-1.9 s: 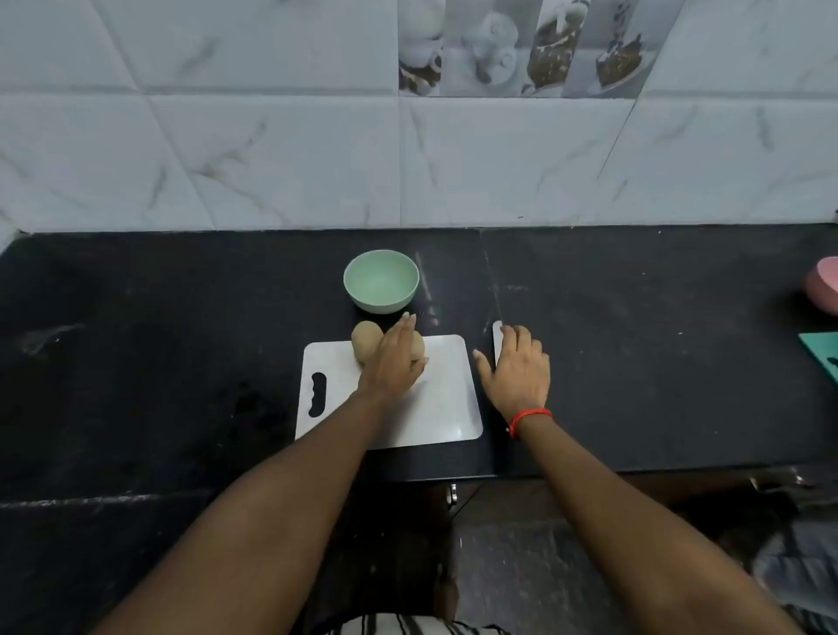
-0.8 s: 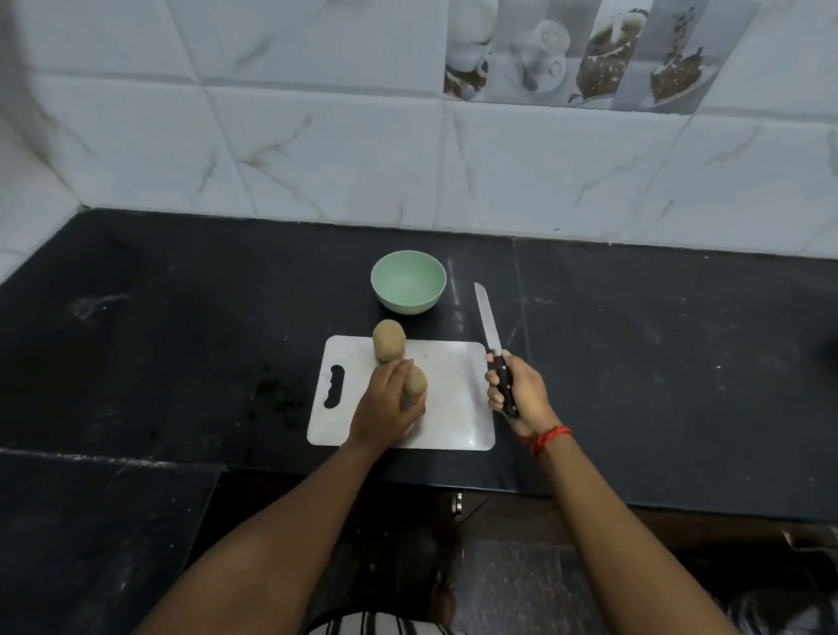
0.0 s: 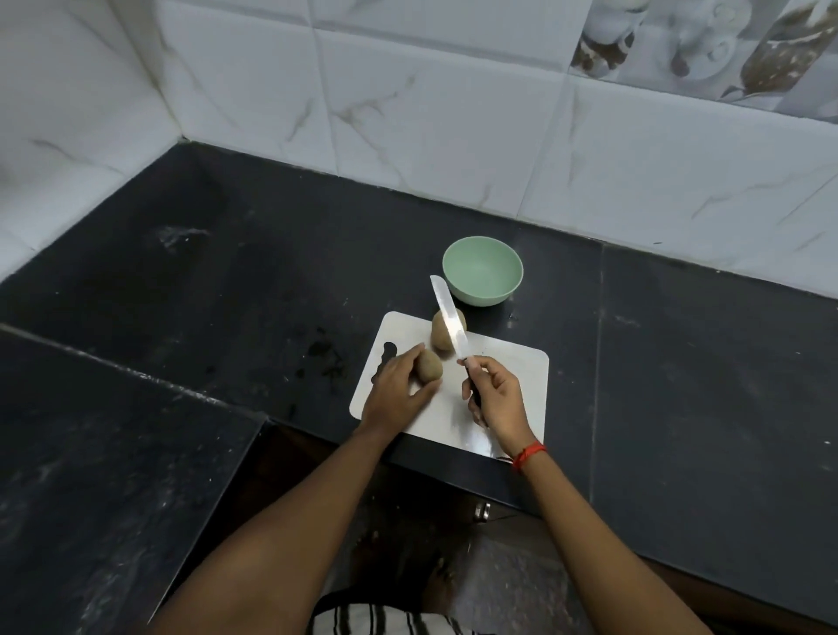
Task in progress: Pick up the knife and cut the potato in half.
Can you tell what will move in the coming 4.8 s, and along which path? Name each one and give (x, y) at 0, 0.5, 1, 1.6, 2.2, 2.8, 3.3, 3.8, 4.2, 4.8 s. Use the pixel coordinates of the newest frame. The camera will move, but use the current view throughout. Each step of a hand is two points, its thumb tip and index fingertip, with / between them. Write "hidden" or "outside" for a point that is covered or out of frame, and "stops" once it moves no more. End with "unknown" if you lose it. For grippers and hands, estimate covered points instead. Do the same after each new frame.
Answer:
black-handled knife: (462, 348) (446, 364) (440, 366) (450, 376) (439, 367) (439, 376) (448, 399) (433, 377) (457, 427) (464, 358)
left hand: (436, 382)/(418, 344) (431, 378)/(421, 357) (425, 373)/(418, 362) (424, 373)/(419, 353) (423, 373)/(418, 354) (423, 371)/(419, 353) (424, 370)/(418, 354) (424, 369)/(418, 354) (422, 366)/(417, 354) (431, 388)/(419, 358)
right hand: (471, 359)/(460, 362) (451, 384)/(455, 386) (443, 383)/(449, 387) (460, 394)/(467, 397) (445, 382)/(450, 384) (445, 399)/(447, 399) (456, 417)/(457, 422) (447, 404)/(436, 374) (468, 457)/(466, 449) (458, 383)/(471, 370)

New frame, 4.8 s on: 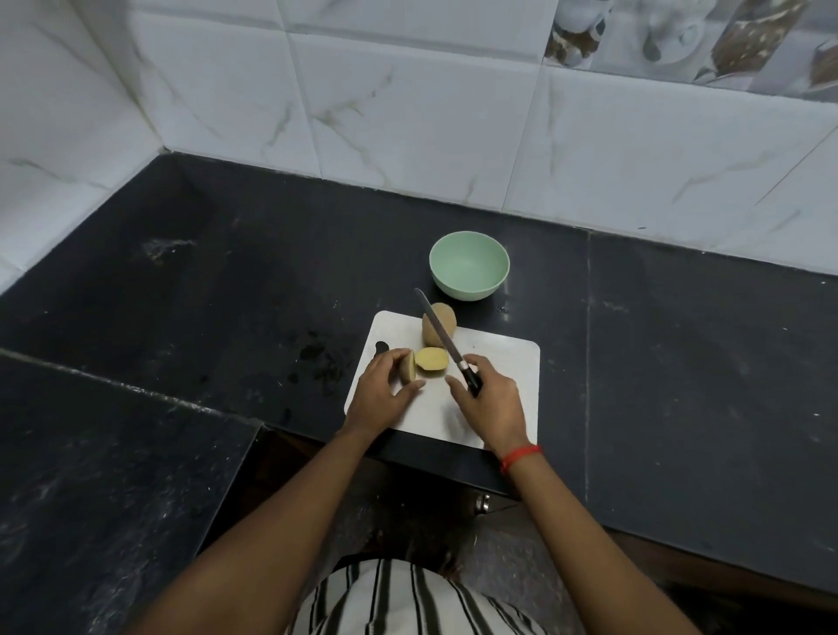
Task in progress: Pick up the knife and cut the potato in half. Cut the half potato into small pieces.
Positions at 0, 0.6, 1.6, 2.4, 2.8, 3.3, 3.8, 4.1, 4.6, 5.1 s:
black-handled knife: (454, 352) (443, 343) (494, 339) (503, 354) (505, 358) (504, 358) (502, 357) (483, 372) (461, 390) (455, 389)
large whole potato: (440, 323) (440, 323) (440, 323) (440, 323) (436, 325) (409, 320) stops
potato half: (406, 368) (407, 368) (443, 382) stops
potato half: (431, 359) (427, 357) hidden (480, 353) stops
left hand: (424, 385)/(410, 355) (425, 391)/(405, 358) (443, 386)/(445, 368) (456, 392)/(446, 366) (450, 345)/(430, 298) (419, 342)/(411, 298) (432, 350)/(418, 336) (452, 393)/(444, 369) (449, 391)/(443, 368) (444, 387)/(443, 370)
right hand: (449, 378)/(462, 364) (421, 373)/(438, 360) (515, 361)/(516, 349) (489, 373)/(491, 381) (492, 376)/(493, 388) (489, 382)/(492, 382) (492, 376)/(492, 390) (487, 391)/(491, 375) (469, 412)/(469, 418) (460, 407)/(462, 415)

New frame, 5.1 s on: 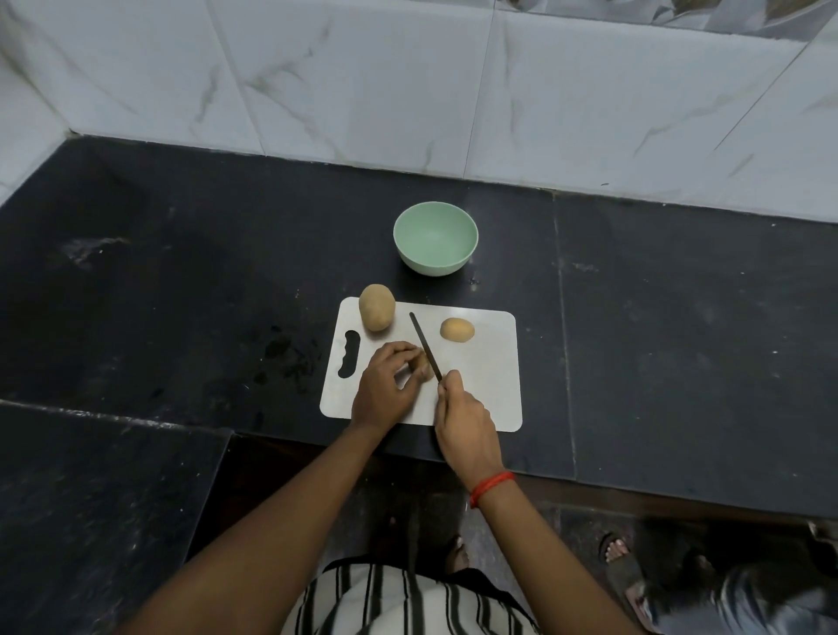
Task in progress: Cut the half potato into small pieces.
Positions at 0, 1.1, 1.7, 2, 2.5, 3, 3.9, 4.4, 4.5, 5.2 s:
black-handled knife: (436, 371) (429, 357) (445, 404) (460, 435) (447, 382) (438, 384) (427, 357) (433, 391) (439, 408) (430, 372)
right hand: (443, 388)/(446, 397) (434, 377)/(434, 370) (454, 437)/(452, 425) (470, 473)/(471, 467) (456, 400)/(458, 404) (446, 403)/(447, 409) (430, 371)/(434, 369) (442, 421)/(439, 407) (447, 441)/(443, 426) (438, 394)/(439, 396)

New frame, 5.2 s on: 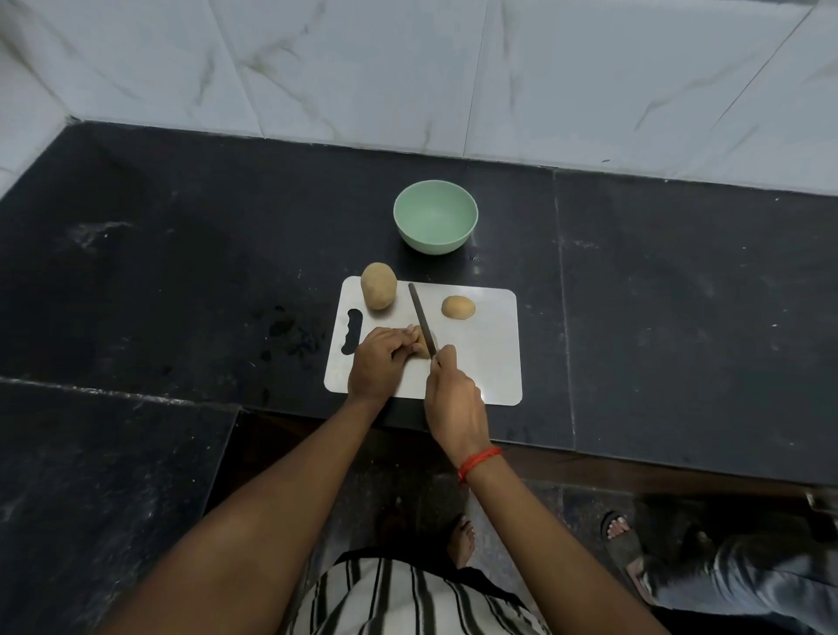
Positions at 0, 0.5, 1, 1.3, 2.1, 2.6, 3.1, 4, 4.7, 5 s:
black-handled knife: (431, 346) (428, 348) (424, 337) (422, 334) (430, 364) (445, 402) (485, 335) (498, 330) stops
potato half: (422, 342) (424, 341) (420, 339) (420, 339) (424, 340) (424, 340) (425, 340) (434, 304) (427, 305) (427, 305)
potato half: (458, 308) (458, 308) (458, 308) (458, 308) (458, 308) (458, 308) (458, 308) (458, 308) (437, 342) (426, 355)
left hand: (413, 341)/(415, 332) (412, 342)/(415, 330) (410, 340)/(416, 336) (407, 341)/(414, 333) (411, 345)/(414, 343) (413, 345)/(414, 342) (444, 364)/(418, 310) (433, 317)/(439, 288) (449, 350)/(435, 330) (430, 363)/(428, 335)
right hand: (439, 366)/(439, 369) (437, 372)/(435, 375) (431, 363)/(431, 346) (429, 360)/(429, 328) (438, 393)/(435, 377) (454, 443)/(454, 442) (488, 350)/(490, 361) (499, 351)/(500, 354) stops

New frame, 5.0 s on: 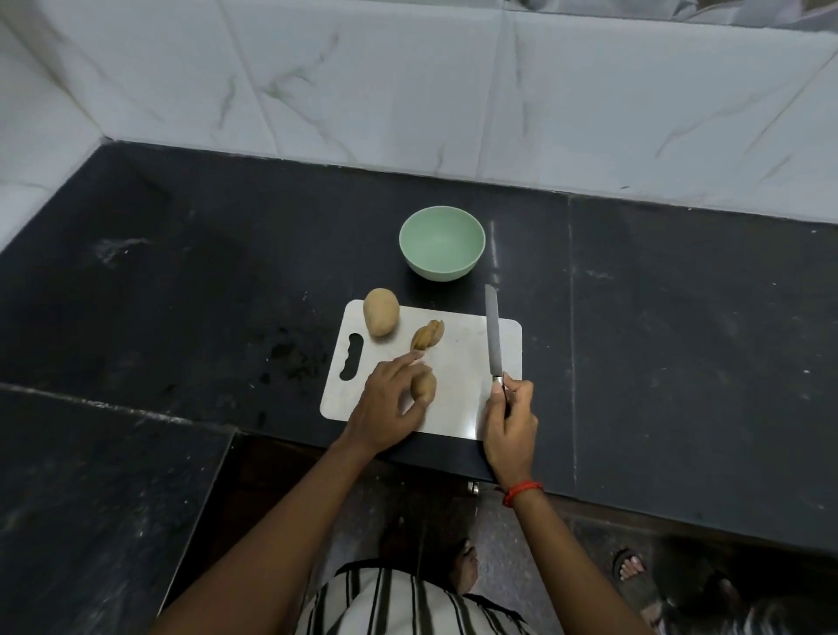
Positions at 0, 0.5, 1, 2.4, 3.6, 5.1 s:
black-handled knife: (496, 367) (443, 386) (437, 394) (430, 381) (434, 397) (451, 446)
left hand: (427, 396)/(427, 367) (422, 385)/(411, 368) (420, 384)/(411, 377) (414, 382)/(413, 372) (413, 381)/(412, 384) (411, 388)/(409, 383)
right hand: (497, 389)/(497, 392) (452, 408)/(452, 403) (445, 410)/(450, 421) (435, 398)/(439, 399) (442, 414)/(447, 423) (462, 476)/(466, 486)

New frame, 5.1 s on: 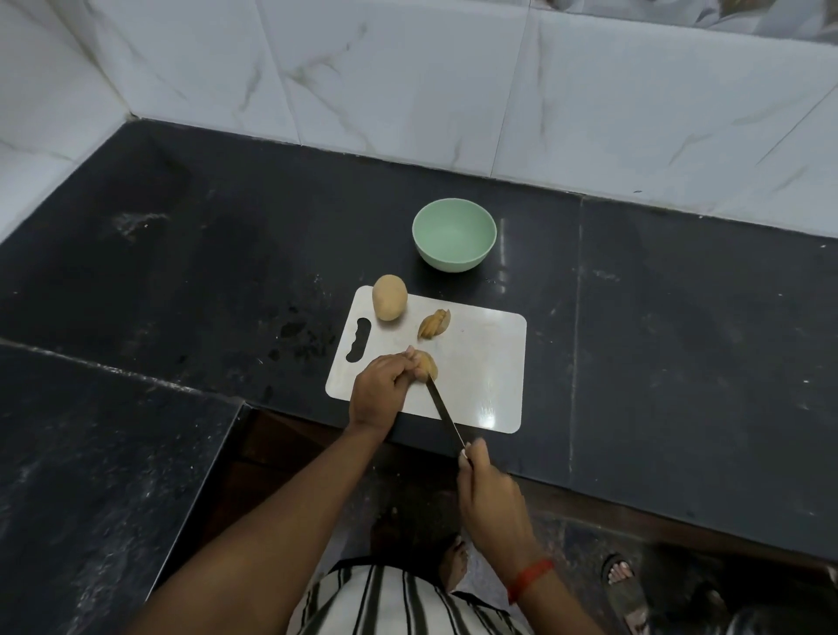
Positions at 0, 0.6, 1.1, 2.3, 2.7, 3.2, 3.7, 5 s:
black-handled knife: (452, 429) (433, 383) (429, 374) (441, 416) (458, 455) (480, 356) (491, 354) (526, 351)
potato half: (433, 323) (433, 323) (433, 323) (433, 323) (433, 323) (433, 323) (437, 324) (501, 319)
left hand: (415, 373)/(414, 368) (410, 367)/(412, 356) (410, 369)/(413, 358) (409, 373)/(414, 368) (414, 371)/(414, 360) (439, 381)/(413, 340) (449, 330)/(429, 301) (419, 364)/(419, 335)
right hand: (460, 458)/(464, 468) (436, 401)/(440, 413) (433, 394)/(434, 397) (448, 445)/(448, 435) (461, 481)/(466, 489) (484, 379)/(487, 377) (493, 378)/(494, 378) (522, 372)/(525, 371)

